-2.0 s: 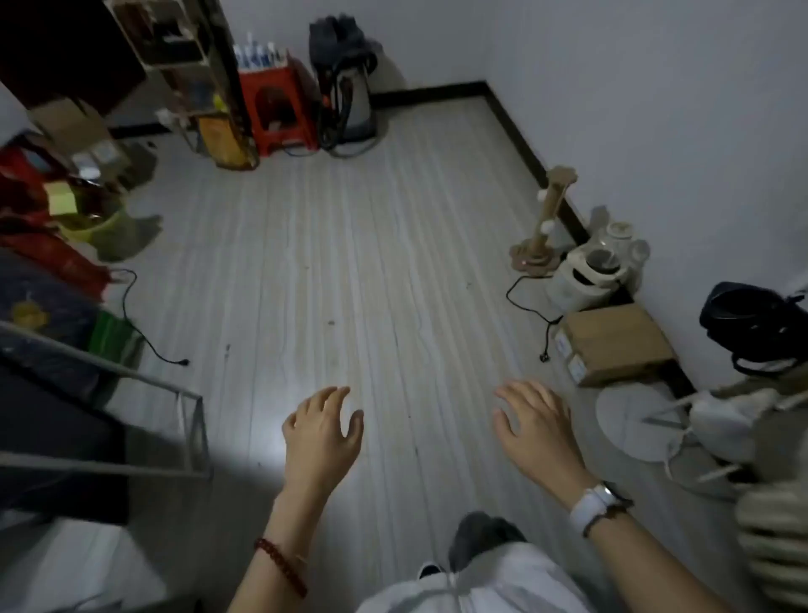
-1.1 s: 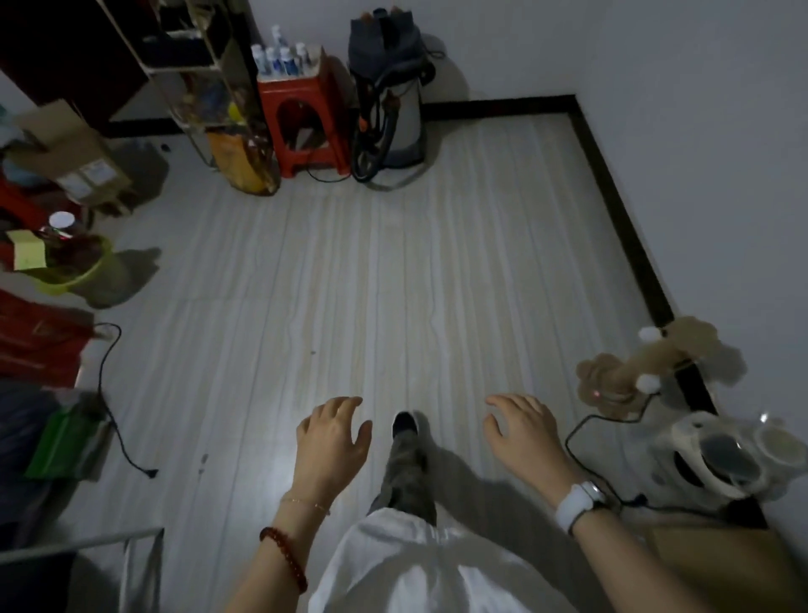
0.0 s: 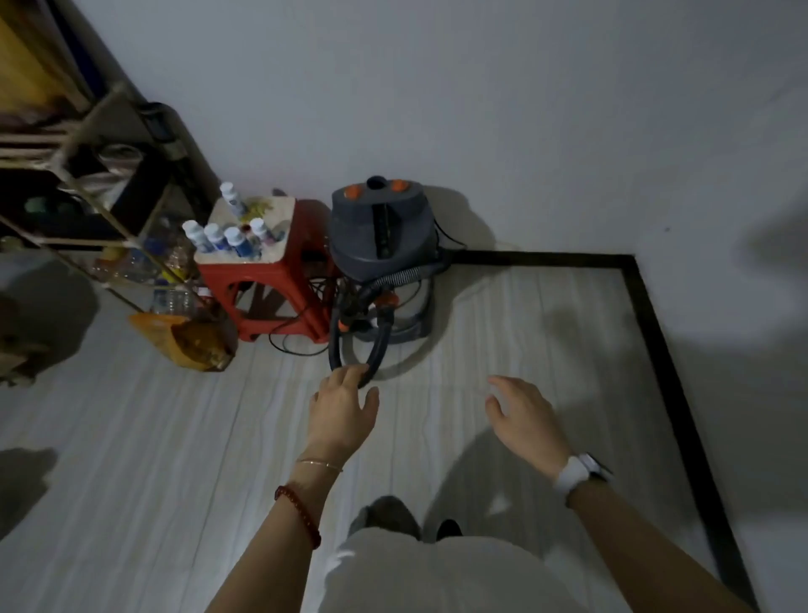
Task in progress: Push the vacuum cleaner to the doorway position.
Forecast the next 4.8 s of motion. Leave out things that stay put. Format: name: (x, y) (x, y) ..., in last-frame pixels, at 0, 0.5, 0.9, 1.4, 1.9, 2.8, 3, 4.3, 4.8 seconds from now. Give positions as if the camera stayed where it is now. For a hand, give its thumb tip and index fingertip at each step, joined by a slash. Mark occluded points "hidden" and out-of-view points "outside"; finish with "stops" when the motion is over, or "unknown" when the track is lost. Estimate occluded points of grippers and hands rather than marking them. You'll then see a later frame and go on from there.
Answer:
grey canister vacuum cleaner: (385, 250) (385, 250) (385, 256) (388, 262) (389, 279) (423, 431) (414, 480) outside outside
left hand: (373, 388)/(364, 366) (341, 229)/(337, 221) (358, 201)/(353, 188) (354, 207)/(356, 198) (354, 226)/(361, 218) (400, 374)/(417, 372) (398, 430)/(419, 430) outside outside
right hand: (493, 397)/(494, 387) (407, 214)/(415, 206) (373, 210)/(390, 200) (370, 211)/(387, 209) (365, 232)/(388, 237) (391, 400)/(415, 422) (379, 457)/(401, 488) outside outside

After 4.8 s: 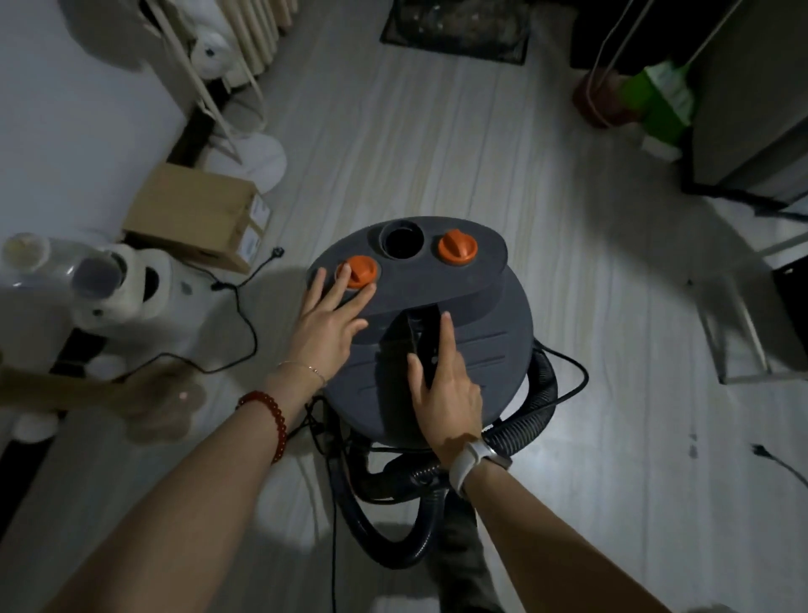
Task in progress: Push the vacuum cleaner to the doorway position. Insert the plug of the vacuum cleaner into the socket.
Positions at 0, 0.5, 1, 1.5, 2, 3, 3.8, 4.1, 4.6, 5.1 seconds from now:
grey canister vacuum cleaner: (423, 334) (397, 153) (384, 38) outside outside outside stops
black power cord with plug: (333, 543) (333, 543) (333, 543) (333, 543) (333, 543) (333, 543) (403, 198) (419, 148) outside outside
left hand: (358, 310)/(363, 273) (343, 103)/(351, 96) outside outside outside (404, 60)/(403, 50) (388, 188)/(382, 196) (391, 148)/(394, 153) outside outside
right hand: (412, 349)/(448, 304) (379, 109)/(410, 71) outside outside outside (448, 72)/(451, 70) (405, 188)/(405, 191) (420, 145)/(412, 144) outside outside

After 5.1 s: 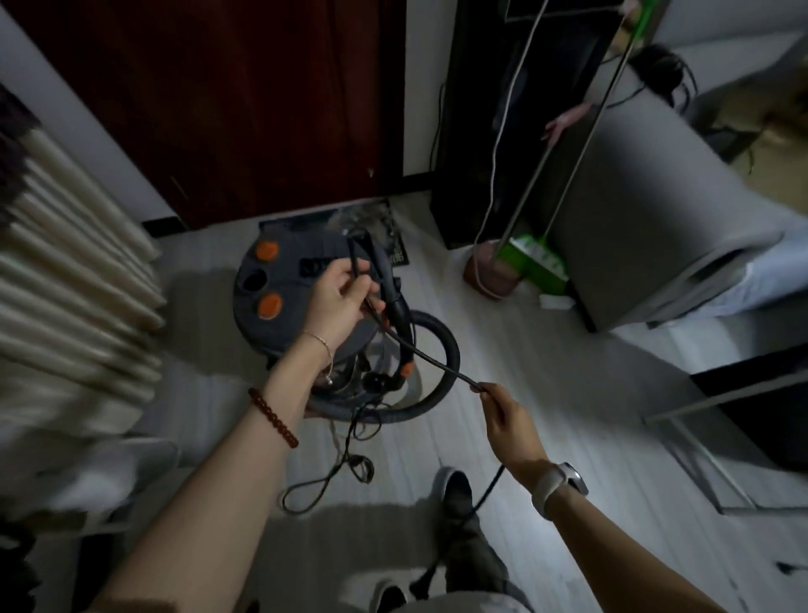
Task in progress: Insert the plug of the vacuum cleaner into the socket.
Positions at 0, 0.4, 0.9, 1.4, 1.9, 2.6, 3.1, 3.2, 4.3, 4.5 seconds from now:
black power cord with plug: (442, 367) (392, 121) (96, 293) outside outside outside (796, 173) (751, 173) (531, 291) (532, 294)
left hand: (362, 273)/(367, 266) (286, 116)/(285, 107) outside outside outside (643, 348)/(632, 346) (644, 245)/(627, 254) (619, 223)/(597, 237) (504, 301)/(503, 304) (506, 304)/(506, 304)
right hand: (483, 392)/(470, 388) (434, 229)/(425, 233) (279, 286)/(271, 282) (346, 472)/(332, 462) (655, 581)/(647, 578) (739, 359)/(725, 358) (688, 261)/(678, 266) (676, 260)/(668, 266) (545, 296)/(544, 289) (545, 313)/(545, 300)

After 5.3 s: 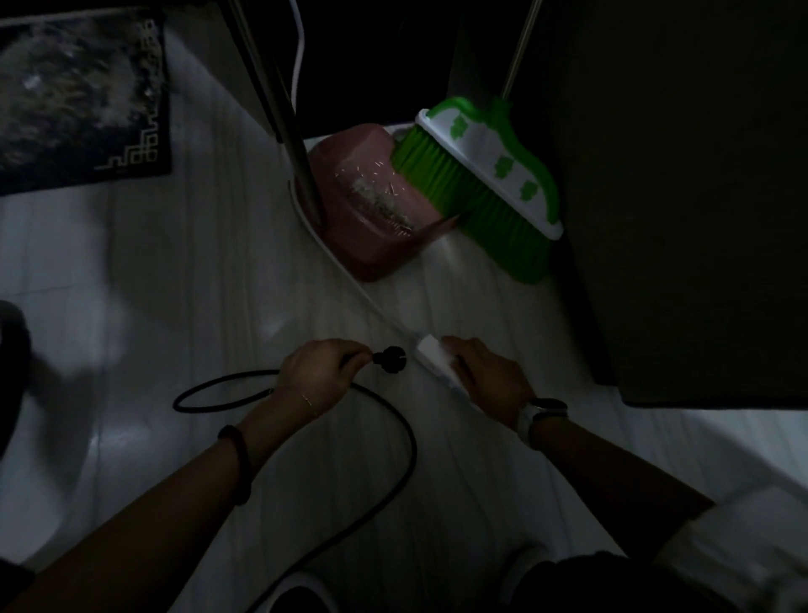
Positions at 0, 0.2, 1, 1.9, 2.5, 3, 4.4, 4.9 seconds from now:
black power cord with plug: (385, 359) (388, 368) (429, 365) (465, 361) (463, 370) (462, 375) (470, 359) (455, 374)
white power strip: (444, 363) (448, 367) (425, 386) stops
left hand: (365, 347)/(371, 345) (358, 348)/(361, 354) (399, 365)/(408, 367) (376, 314)/(382, 300) (381, 337)/(384, 322) (378, 331)/(382, 320) (377, 322)/(381, 312) (343, 335)/(345, 329)
right hand: (450, 358)/(443, 332) (447, 365)/(442, 346) (432, 375)/(432, 334) (469, 372)/(470, 381) (461, 376)/(462, 363) (455, 380)/(461, 371) (472, 359)/(471, 347) (452, 377)/(454, 381)

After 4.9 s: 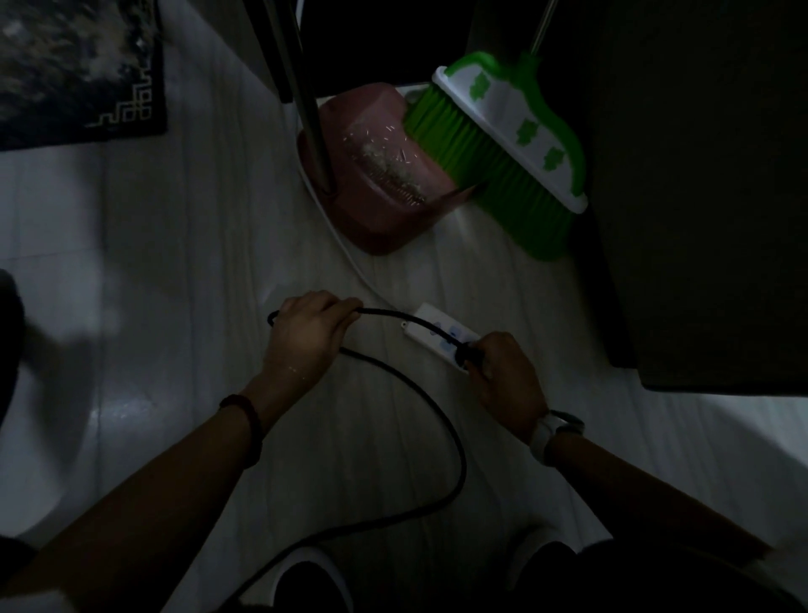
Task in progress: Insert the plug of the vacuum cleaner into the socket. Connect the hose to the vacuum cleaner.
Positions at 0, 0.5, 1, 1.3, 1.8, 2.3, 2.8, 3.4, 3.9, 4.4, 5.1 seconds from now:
black power cord with plug: (465, 353) (467, 351) (467, 356) (465, 354) outside stops
left hand: (354, 309)/(355, 303) (355, 311)/(356, 308) (359, 324)/(354, 326) (362, 326)/(362, 317) unknown

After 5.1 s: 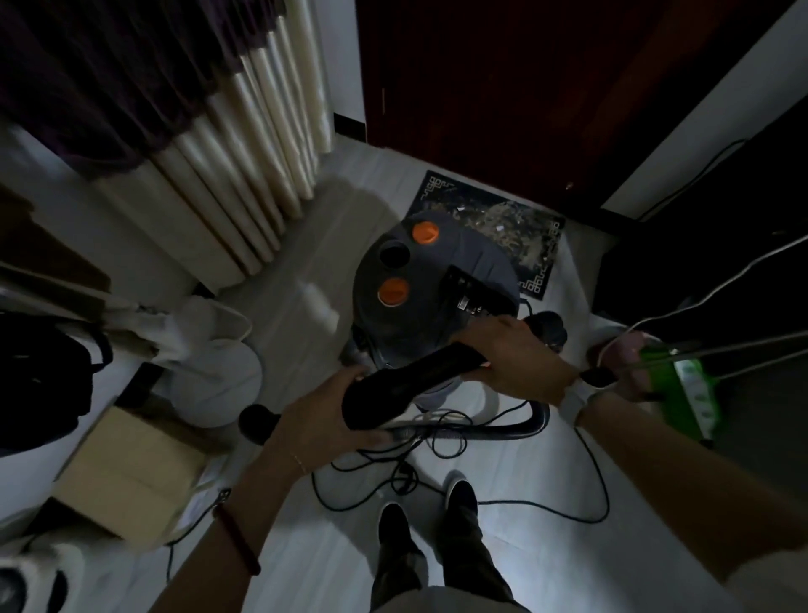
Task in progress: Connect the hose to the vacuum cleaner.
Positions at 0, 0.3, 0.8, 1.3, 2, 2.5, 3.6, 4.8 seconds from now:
grey canister vacuum cleaner: (433, 303) (433, 303) (433, 303) (435, 299) (531, 359) (550, 380) (573, 384) (530, 193)
black vacuum hose with orange-trimmed nozzle: (410, 382) (437, 361) (420, 366) (363, 353) (483, 331) (503, 336) (504, 322) outside
left hand: (393, 431)/(373, 367) (394, 407)/(384, 372) (443, 385)/(406, 360) (382, 364)/(360, 364) (507, 344)/(480, 338) (519, 352)/(495, 348) (521, 342)/(499, 335) outside
right hand: (461, 373)/(448, 344) (484, 360)/(470, 326) (485, 328)/(472, 296) (469, 297)/(480, 281) (565, 370)/(578, 365) (581, 399)/(601, 401) (589, 406)/(611, 412) (503, 50)/(529, 18)

